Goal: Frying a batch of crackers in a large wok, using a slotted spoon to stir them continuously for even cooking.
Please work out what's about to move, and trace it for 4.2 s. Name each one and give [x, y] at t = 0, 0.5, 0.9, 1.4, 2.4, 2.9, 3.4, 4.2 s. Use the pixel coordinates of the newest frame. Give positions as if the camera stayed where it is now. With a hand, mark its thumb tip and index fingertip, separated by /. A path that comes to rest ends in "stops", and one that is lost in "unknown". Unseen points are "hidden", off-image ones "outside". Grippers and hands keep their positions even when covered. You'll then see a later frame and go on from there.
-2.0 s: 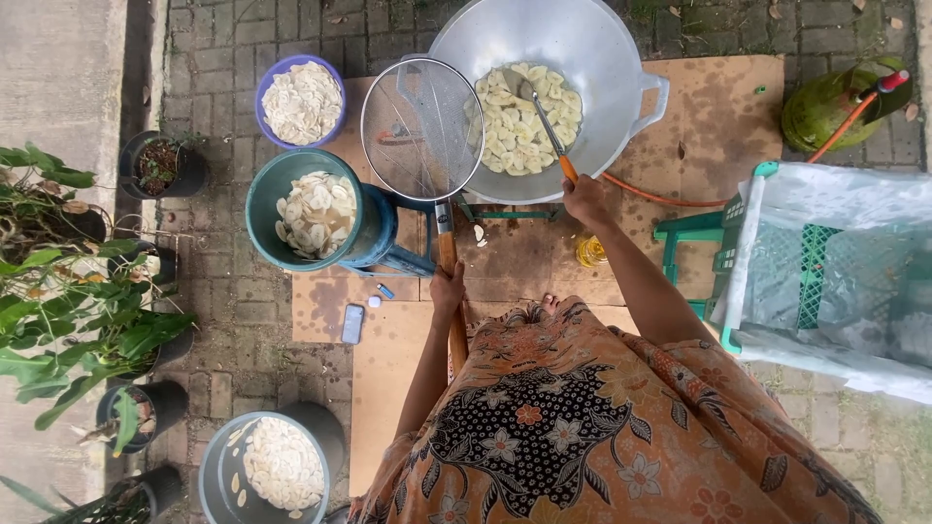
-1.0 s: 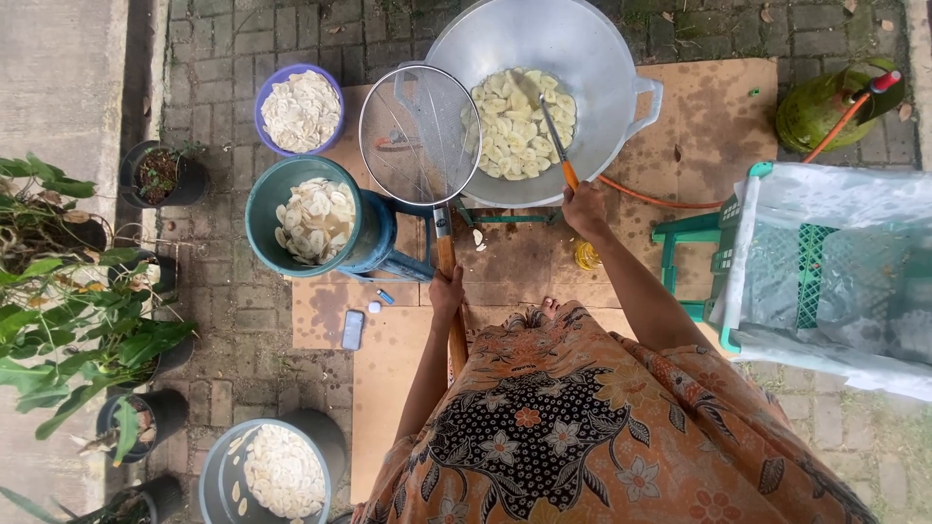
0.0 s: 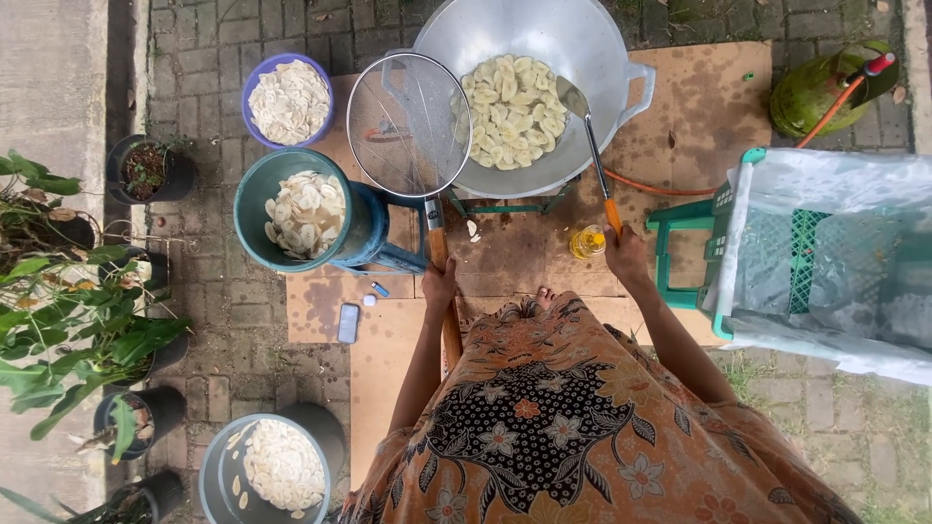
metal spatula with orange handle: [594, 150] [598, 170] [594, 176] [594, 180] [588, 183] stops
right hand: [606, 225]/[615, 238] [603, 237]/[612, 254] [600, 243]/[610, 257] [597, 246]/[606, 256] [591, 248]/[600, 261] stops

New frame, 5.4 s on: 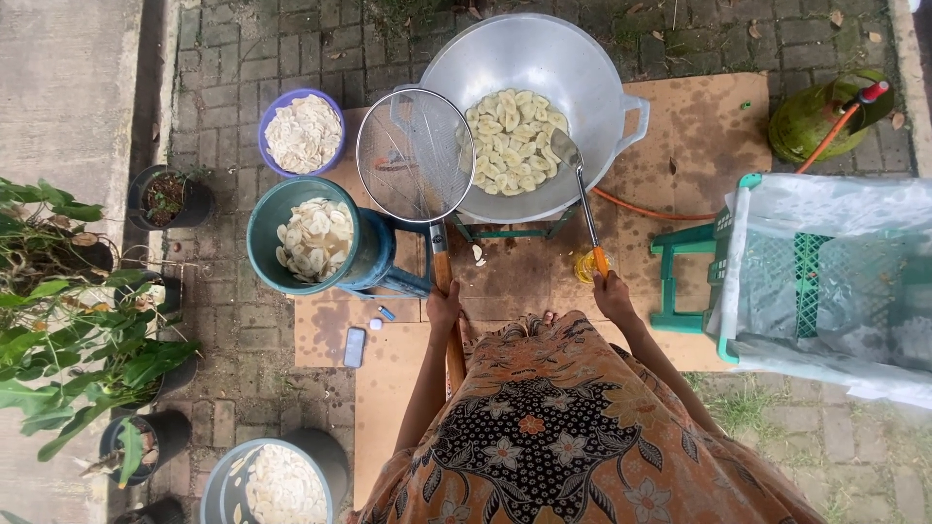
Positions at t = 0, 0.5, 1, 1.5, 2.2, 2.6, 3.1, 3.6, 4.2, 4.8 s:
metal spatula with orange handle: [585, 202] [569, 170] [541, 124] [528, 122] [525, 128] [531, 122] [523, 134] [529, 129] [541, 124] [533, 132]
right hand: [595, 269]/[603, 281] [582, 233]/[591, 245] [553, 171]/[567, 176] [542, 166]/[555, 172] [537, 170]/[549, 175] [542, 167]/[554, 174] [539, 172]/[548, 185] [541, 173]/[554, 181] [552, 170]/[566, 177] [543, 180]/[557, 186]

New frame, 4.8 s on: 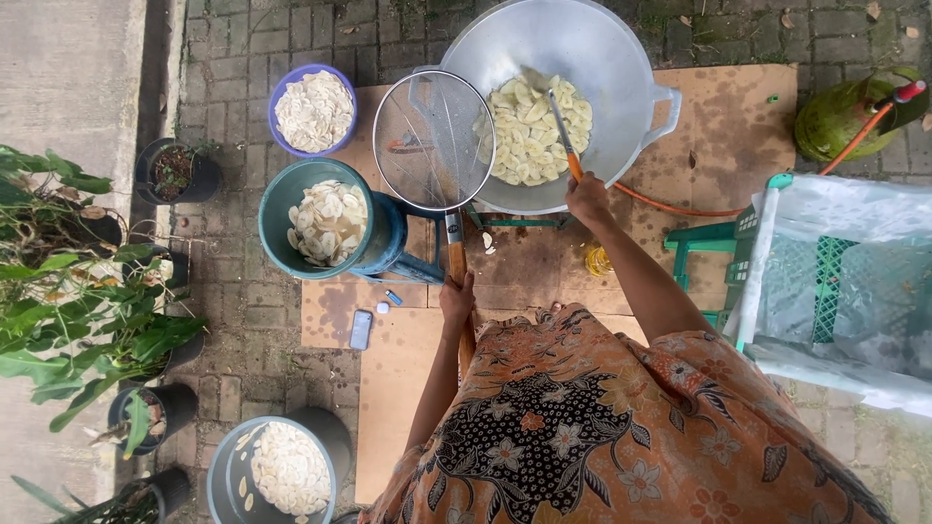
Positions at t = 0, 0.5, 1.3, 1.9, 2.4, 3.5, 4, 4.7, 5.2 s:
round wire mesh strainer with wooden handle: [438, 162] [436, 159] [425, 154] [393, 135] [378, 118] [410, 146] [399, 141] [415, 139] [380, 153]
metal spatula with orange handle: [559, 124] [565, 134] [578, 142] [581, 143] [581, 137] [622, 156] [596, 158] [584, 175] [588, 185]
left hand: [475, 269]/[464, 285] [468, 272]/[460, 285] [460, 276]/[446, 287] [435, 268]/[422, 277] [429, 268]/[417, 275] [473, 279]/[466, 289] [439, 268]/[433, 283] [434, 279]/[425, 285] [423, 271]/[422, 282]
right hand: [567, 175]/[580, 182] [581, 188]/[594, 198] [595, 204]/[605, 209] [593, 207]/[602, 218] [591, 209]/[601, 222] [641, 224]/[648, 242] [605, 232]/[614, 249] [589, 246]/[598, 264] [592, 254]/[585, 272]

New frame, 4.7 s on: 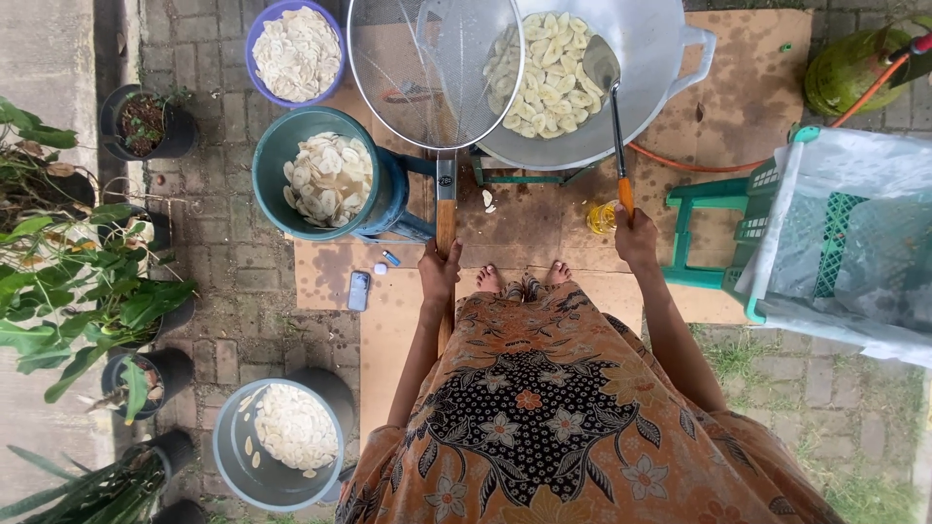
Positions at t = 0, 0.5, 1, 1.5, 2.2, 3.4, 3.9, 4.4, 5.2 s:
round wire mesh strainer with wooden handle: [438, 84] [399, 101] [422, 115] [430, 117] stops
metal spatula with orange handle: [616, 127] [626, 137] [629, 138] [610, 126] [626, 140] stops

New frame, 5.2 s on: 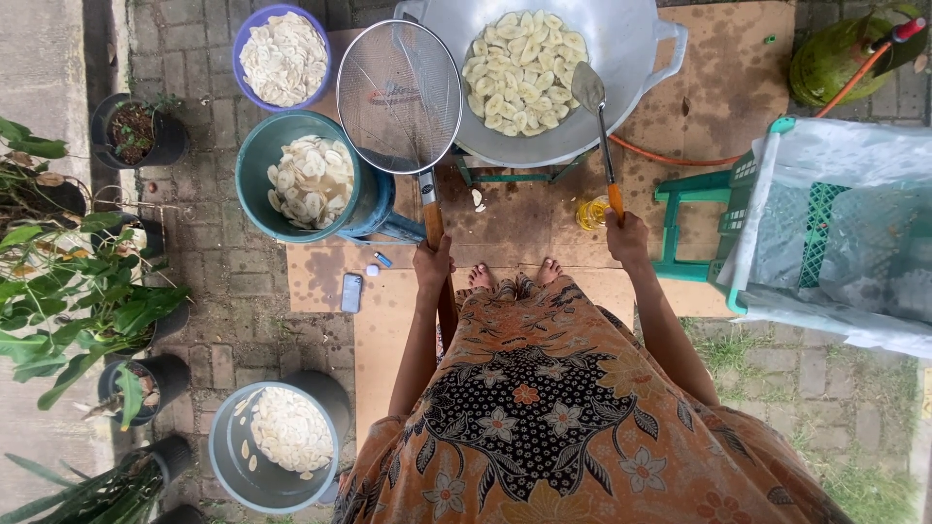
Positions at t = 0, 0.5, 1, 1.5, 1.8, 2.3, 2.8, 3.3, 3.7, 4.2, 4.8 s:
round wire mesh strainer with wooden handle: [405, 119] [405, 120] [405, 119] [409, 106] [422, 110] stops

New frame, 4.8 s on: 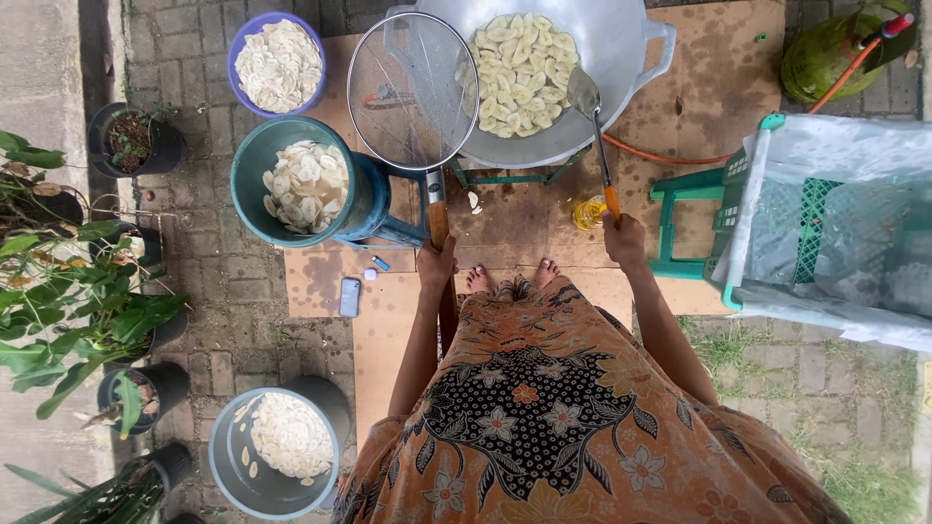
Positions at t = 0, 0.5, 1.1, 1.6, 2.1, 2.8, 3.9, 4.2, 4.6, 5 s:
round wire mesh strainer with wooden handle: [417, 114] [416, 114] [353, 87] [360, 100] [383, 110] [392, 122] [394, 105] stops
metal spatula with orange handle: [600, 144] [599, 145] [600, 132] [598, 105] [554, 93] [542, 72] [546, 108] [544, 106] [599, 83] [559, 129]
left hand: [454, 235]/[445, 248] [451, 236]/[443, 248] [420, 231]/[414, 245] [419, 234]/[413, 248] [428, 234]/[421, 249] [432, 238]/[425, 252] [436, 226]/[429, 240] stops
right hand: [605, 211]/[608, 229] [606, 210]/[609, 229] [603, 199]/[609, 220] [600, 164]/[608, 181] [558, 159]/[571, 170] [550, 127]/[560, 139] [557, 165]/[571, 176] [557, 169]/[570, 181] [592, 160]/[596, 173] [580, 159]/[571, 183]

